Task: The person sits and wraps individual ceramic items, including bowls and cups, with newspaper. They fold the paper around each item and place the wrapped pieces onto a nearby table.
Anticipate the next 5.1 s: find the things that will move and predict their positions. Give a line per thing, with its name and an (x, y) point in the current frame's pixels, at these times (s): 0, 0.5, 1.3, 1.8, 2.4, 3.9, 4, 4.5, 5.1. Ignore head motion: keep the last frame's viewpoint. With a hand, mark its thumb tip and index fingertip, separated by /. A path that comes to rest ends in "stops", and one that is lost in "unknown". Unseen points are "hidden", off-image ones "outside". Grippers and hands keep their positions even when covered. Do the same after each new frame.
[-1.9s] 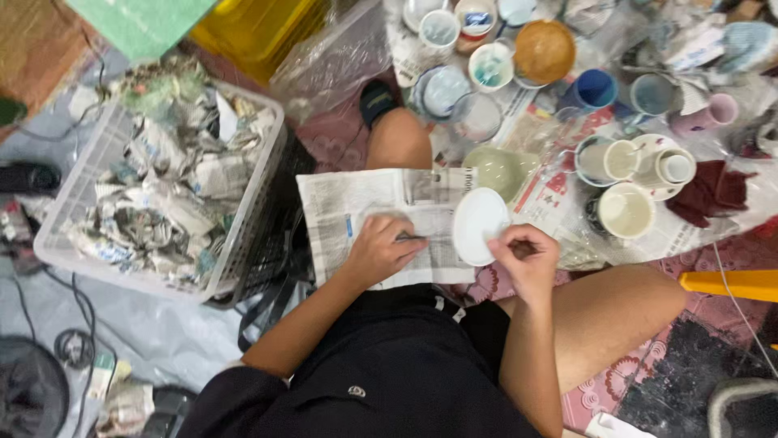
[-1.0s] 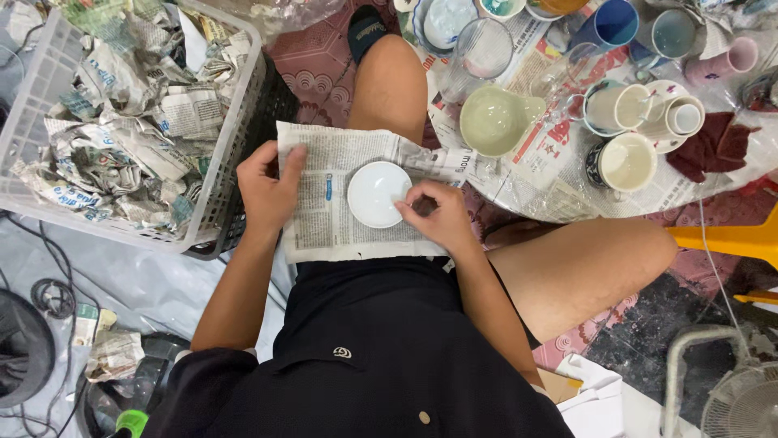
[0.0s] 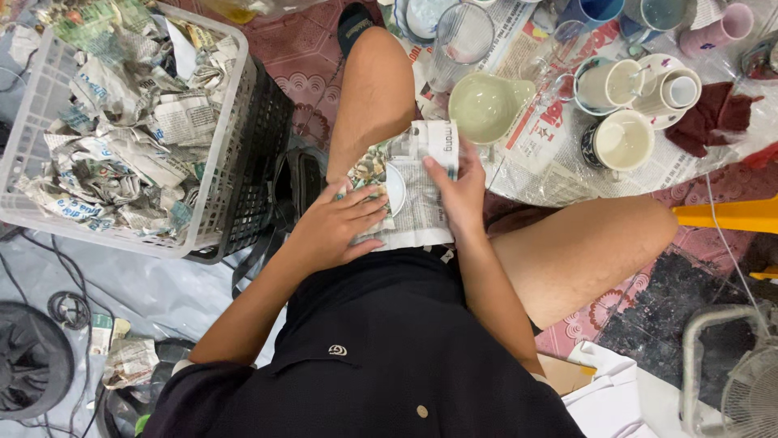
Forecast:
newspaper sheet with colourful pictures: (405, 185) (367, 198) (353, 229) (364, 231) (366, 215) (367, 204) stops
left hand: (380, 246)/(383, 215) (364, 236)/(364, 222) (357, 200)/(366, 180) (367, 214)/(368, 194) (374, 239)/(371, 195) (374, 254)/(373, 219) (367, 256)/(373, 219) (359, 240)/(362, 232) (360, 219)/(363, 179)
right hand: (427, 160)/(447, 138) (382, 233)/(368, 204) (405, 240)/(366, 220) (389, 233)/(389, 222) (375, 210)/(378, 194) (388, 231)/(381, 218) (385, 227)/(383, 215) (378, 238)/(372, 223) (376, 229)/(367, 223)

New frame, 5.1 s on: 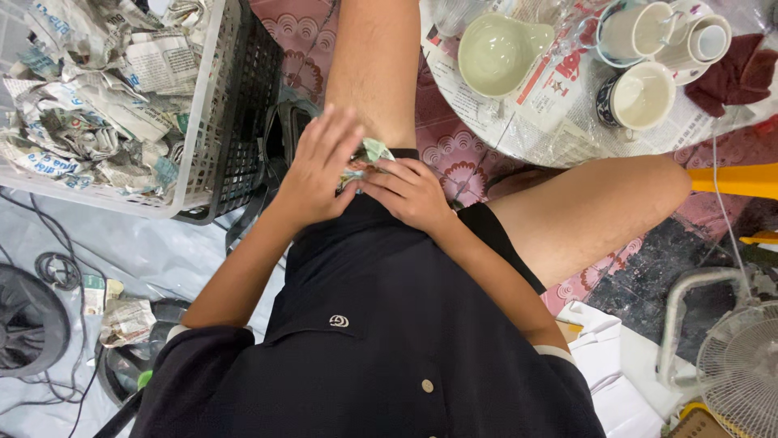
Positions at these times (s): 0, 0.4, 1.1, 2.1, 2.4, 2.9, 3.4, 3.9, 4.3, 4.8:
newspaper sheet with colourful pictures: (366, 159) (362, 166) (395, 184) outside outside outside outside hidden hidden hidden
left hand: (357, 180)/(361, 135) (357, 185)/(369, 151) (375, 209)/(388, 172) (672, 104)/(732, 48) (675, 109)/(746, 59) (660, 110)/(727, 74) (686, 47)/outside (371, 75)/(367, 18) (274, 118)/(261, 88) (161, 79)/(138, 54)
right hand: (374, 191)/(365, 184) (375, 195)/(363, 185) (406, 197)/(395, 188) outside outside outside outside (362, 55)/outside (249, 135)/(233, 109) (273, 124)/(268, 97)

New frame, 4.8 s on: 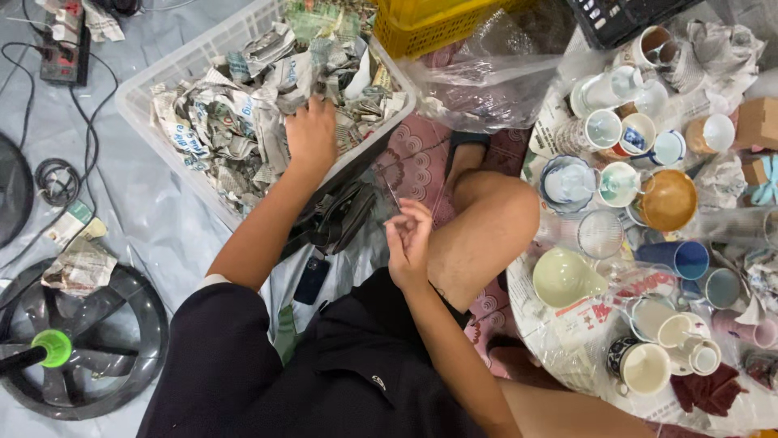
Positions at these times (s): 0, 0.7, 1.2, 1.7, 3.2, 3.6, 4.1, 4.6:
torn newspaper sheet with blue headline: (304, 91) (420, 177) (581, 357) (563, 333) (581, 363) (555, 342) (522, 320) (469, 305)
left hand: (325, 135)/(324, 112) (417, 203)/(406, 191) (568, 383)/(591, 347) (548, 309)/(556, 297) (547, 368)/(585, 318) (544, 318)/(544, 315) (524, 298)/(527, 289) (474, 275)/(486, 240)
right hand: (390, 226)/(403, 209) (399, 247)/(443, 221) (593, 390)/(596, 359) (600, 390)/(591, 367) (616, 387)/(614, 373) (608, 381)/(608, 368) (540, 350)/(546, 333) (486, 316)/(480, 310)

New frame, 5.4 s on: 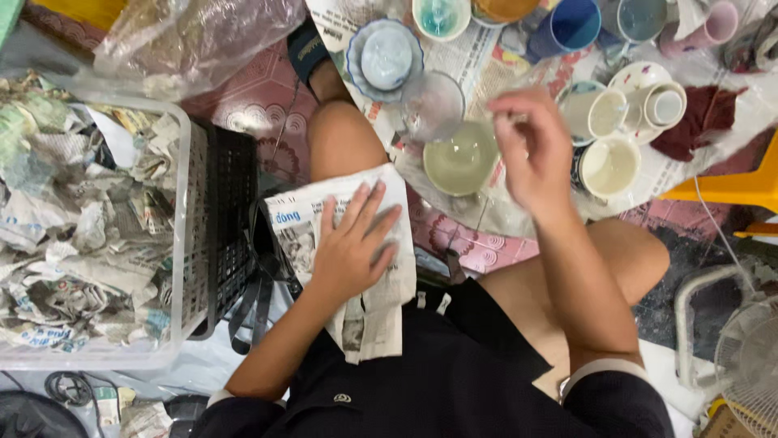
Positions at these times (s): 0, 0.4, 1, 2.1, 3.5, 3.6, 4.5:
blue and white ceramic cup: (385, 58) (385, 58) (385, 58) (385, 58) (385, 101) (374, 205) (356, 276)
small clear glass cup: (387, 56) (387, 56) (392, 53) (435, 4) hidden hidden hidden
left hand: (395, 247)/(398, 209) (395, 237)/(400, 208) (394, 234)/(399, 209) (397, 234)/(401, 210) (396, 242)/(399, 223) (398, 248)/(401, 233) (286, 260)/(261, 249)
right hand: (500, 122)/(495, 111) (407, 36)/(401, 6) (397, 71)/(377, 40) (432, 64)/(430, 51) (420, 74)/(430, 63) (404, 177)/(404, 162) (371, 266)/(360, 246)

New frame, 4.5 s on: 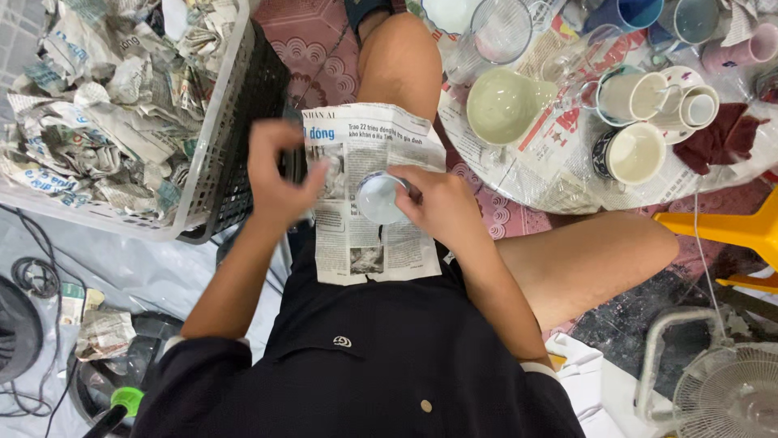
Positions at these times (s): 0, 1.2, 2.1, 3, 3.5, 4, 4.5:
torn newspaper sheet with blue headline: (371, 195) (391, 228) (370, 245) (372, 234) (364, 223) (395, 221) (401, 210)
blue and white ceramic cup: (382, 197) (376, 213) (374, 213) hidden hidden hidden hidden
left hand: (320, 165)/(301, 147) (369, 235)/(362, 213) (379, 216)/(387, 186) (380, 217)/(387, 193) (329, 248)/(333, 218) (379, 222)/(377, 213) (384, 238)/(395, 218)
right hand: (397, 194)/(392, 171) (413, 189)/(427, 153) (386, 280)/(382, 212) (379, 214)/(397, 178) (387, 206)/(389, 166) (374, 212)/(393, 163) (400, 210)/(402, 167)

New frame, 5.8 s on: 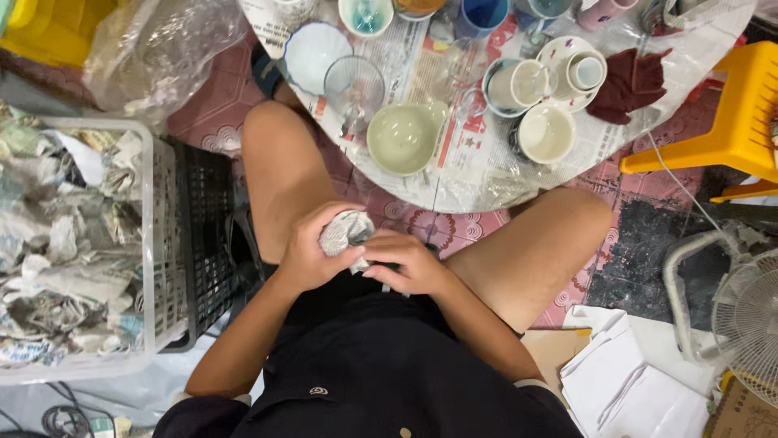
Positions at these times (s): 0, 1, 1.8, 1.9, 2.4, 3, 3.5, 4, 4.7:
torn newspaper sheet with blue headline: (348, 234) outside outside outside outside outside outside outside hidden
crumpled newspaper scrap: hidden hidden hidden hidden hidden hidden (33, 239) (26, 238) (289, 229)
left hand: (363, 248)/(359, 207) (479, 85)/(466, 6) (472, 68)/outside (471, 70)/outside (428, 158)/(429, 146) (228, 229)/(200, 209) (111, 230)/(100, 224) (88, 222)/(76, 224) (297, 223)/(298, 219)
right hand: (363, 274)/(358, 257) outside outside outside (440, 38)/(402, 28) (213, 264)/(197, 235) (244, 262)/(224, 242) (238, 259)/(223, 239) (320, 257)/(306, 202)

